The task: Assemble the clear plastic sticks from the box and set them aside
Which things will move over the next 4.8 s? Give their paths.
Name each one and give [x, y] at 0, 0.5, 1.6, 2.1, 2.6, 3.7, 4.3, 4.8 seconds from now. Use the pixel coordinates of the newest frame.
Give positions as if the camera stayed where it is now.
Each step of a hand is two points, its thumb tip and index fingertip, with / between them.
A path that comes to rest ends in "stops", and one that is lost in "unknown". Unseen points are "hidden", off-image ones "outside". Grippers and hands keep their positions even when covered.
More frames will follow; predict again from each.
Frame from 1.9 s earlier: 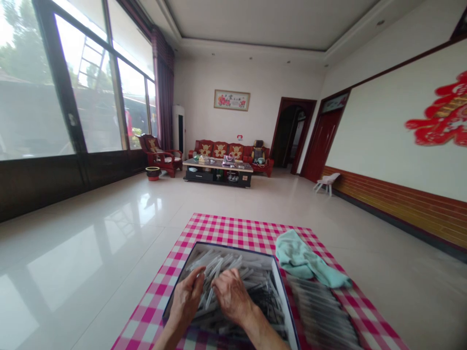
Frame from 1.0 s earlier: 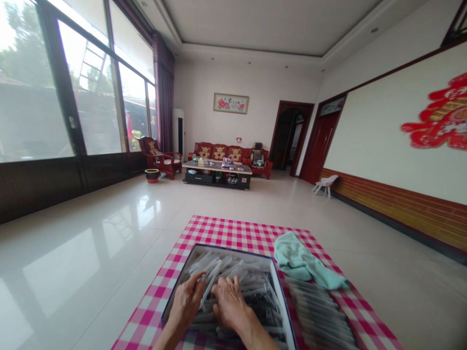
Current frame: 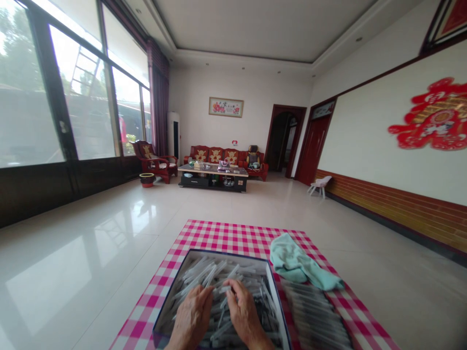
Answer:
clear plastic pen barrel: [218, 289] [218, 291] [220, 296] [220, 297] [213, 290] [189, 278] [190, 279] [192, 281]
left hand: [211, 294]/[215, 293] [213, 297]/[218, 298] [214, 299]/[218, 305] [214, 299]/[217, 307] [212, 294]/[216, 298] [191, 279]/[191, 274] [192, 279]/[194, 275] [194, 281]/[196, 277]
right hand: [230, 289]/[223, 286] [228, 292]/[221, 290] [228, 293]/[221, 293] [227, 293]/[220, 294] [237, 286]/[231, 287] [215, 302]/[210, 310] [207, 302]/[201, 306] [207, 304]/[198, 309]

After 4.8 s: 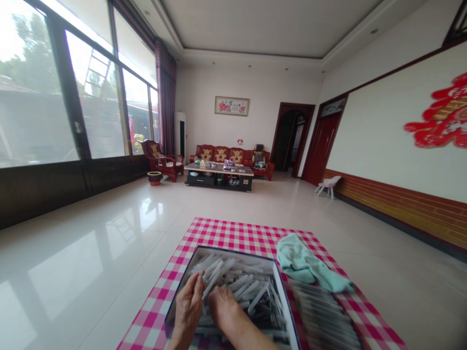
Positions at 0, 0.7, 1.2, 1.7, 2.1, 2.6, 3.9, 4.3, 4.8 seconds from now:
clear plastic pen barrel: [201, 276] [215, 274] [219, 283] [220, 286] [220, 287] [221, 289] stops
left hand: [203, 277]/[204, 273] [213, 282]/[214, 278] [219, 291]/[224, 285] [220, 292]/[224, 289] [220, 292]/[222, 292] [220, 293]/[223, 297] [220, 295]/[222, 304] stops
right hand: [215, 299]/[206, 304] [226, 283]/[221, 281] [229, 283]/[222, 280] [229, 286]/[222, 283] [227, 286]/[222, 284] [227, 281]/[227, 295] [230, 284]/[227, 296] [227, 282]/[228, 301] [227, 283]/[228, 304]

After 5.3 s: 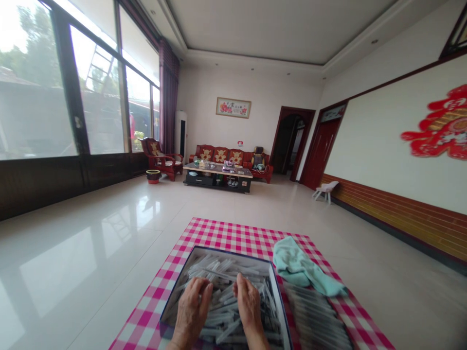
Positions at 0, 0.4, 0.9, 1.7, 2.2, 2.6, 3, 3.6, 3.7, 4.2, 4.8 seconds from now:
clear plastic pen barrel: [220, 276] [202, 276] [193, 265] [217, 279] [224, 288] [227, 291] [226, 288] [227, 293] [228, 290] [225, 281] [294, 264]
left hand: [211, 285]/[212, 286] [208, 279]/[210, 277] [200, 272]/[200, 267] [215, 283]/[218, 289] [219, 292]/[218, 309] [220, 294]/[218, 312] [218, 293]/[218, 307] [217, 296]/[219, 306] [219, 295]/[219, 306] [215, 294]/[219, 273] [219, 298]/[217, 270]
right hand: [239, 272]/[232, 289] [215, 292]/[215, 310] [214, 298]/[206, 299] [233, 283]/[228, 282] [238, 283]/[234, 283] [234, 281]/[231, 278] [233, 280]/[231, 278] [234, 281]/[232, 281] [235, 282]/[234, 276] [226, 286]/[223, 285] [294, 268]/[288, 261]

